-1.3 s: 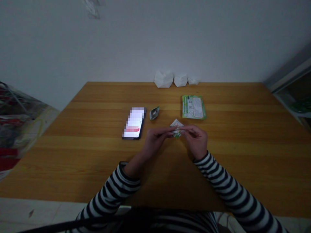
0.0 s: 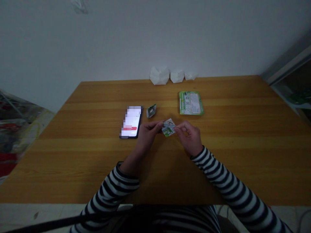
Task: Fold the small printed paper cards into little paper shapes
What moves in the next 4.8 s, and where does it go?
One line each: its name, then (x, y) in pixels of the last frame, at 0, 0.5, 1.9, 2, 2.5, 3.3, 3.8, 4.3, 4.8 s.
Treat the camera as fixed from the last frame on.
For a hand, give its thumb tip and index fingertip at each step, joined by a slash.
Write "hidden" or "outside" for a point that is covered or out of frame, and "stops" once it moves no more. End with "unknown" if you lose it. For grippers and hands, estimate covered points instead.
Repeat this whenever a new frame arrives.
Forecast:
green and white printed paper card: (169, 127) (168, 128) (167, 137) (167, 137) (171, 127) (170, 126) (173, 130) (176, 126) (171, 128)
left hand: (165, 123)/(167, 122) (165, 124)/(166, 125) (170, 129)/(169, 130) (169, 127)/(169, 128) (170, 126)/(169, 128) (168, 124)/(162, 123) (175, 133)/(179, 134) (175, 133)/(180, 130) (171, 129)/(174, 123)
right hand: (175, 129)/(176, 132) (172, 128)/(169, 124) (172, 137)/(167, 133) (172, 135)/(169, 134) (174, 128)/(175, 128) (173, 126)/(180, 126) (173, 127)/(174, 124) (174, 127)/(170, 119) (176, 129)/(171, 125)

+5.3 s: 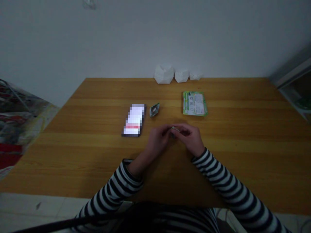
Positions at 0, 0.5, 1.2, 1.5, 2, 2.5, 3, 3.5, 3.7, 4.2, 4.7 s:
green and white printed paper card: (173, 129) (175, 127) (176, 126) (176, 128) (175, 126) (174, 130) (171, 133) (171, 132) (171, 133) stops
left hand: (174, 130)/(176, 128) (173, 133)/(178, 127) (175, 132)/(177, 125) (175, 134)/(176, 129) (169, 121)/(171, 122) (171, 124)/(169, 127) (175, 135)/(169, 133) (171, 130)/(167, 126) (167, 129)/(170, 136) (167, 126)/(167, 128) (169, 130)/(171, 130)
right hand: (172, 131)/(172, 126) (176, 128)/(174, 124) (176, 127)/(174, 124) (177, 129)/(173, 126) (183, 124)/(179, 124) (173, 136)/(173, 132) (176, 132)/(175, 135) (179, 131)/(178, 131) (179, 132)/(175, 131) (173, 137)/(170, 133) (171, 136)/(171, 135)

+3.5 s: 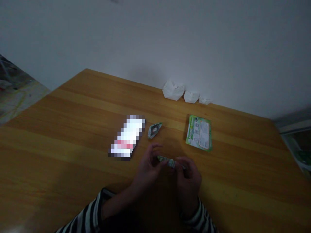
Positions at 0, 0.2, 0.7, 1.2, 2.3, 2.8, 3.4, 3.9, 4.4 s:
green and white printed paper card: (167, 162) (168, 163) (164, 166) (166, 165) (173, 143) (176, 145) (176, 147) (178, 142) (174, 140)
small folded printed paper boat: (155, 130) (155, 130) (155, 130) (155, 130) (166, 137) (168, 143) (168, 142) (175, 142) (171, 139)
left hand: (168, 160)/(165, 153) (164, 158)/(166, 165) (165, 154)/(164, 155) (166, 159)/(168, 158) (165, 141)/(166, 134) (168, 139)/(170, 134) (171, 144)/(171, 136) (176, 147)/(177, 136) (175, 144)/(175, 137)
right hand: (177, 163)/(175, 161) (177, 164)/(172, 160) (168, 168)/(166, 162) (167, 165)/(166, 163) (174, 142)/(171, 145) (177, 144)/(174, 146) (176, 147)/(173, 150) (174, 148)/(170, 144) (171, 146)/(167, 146)

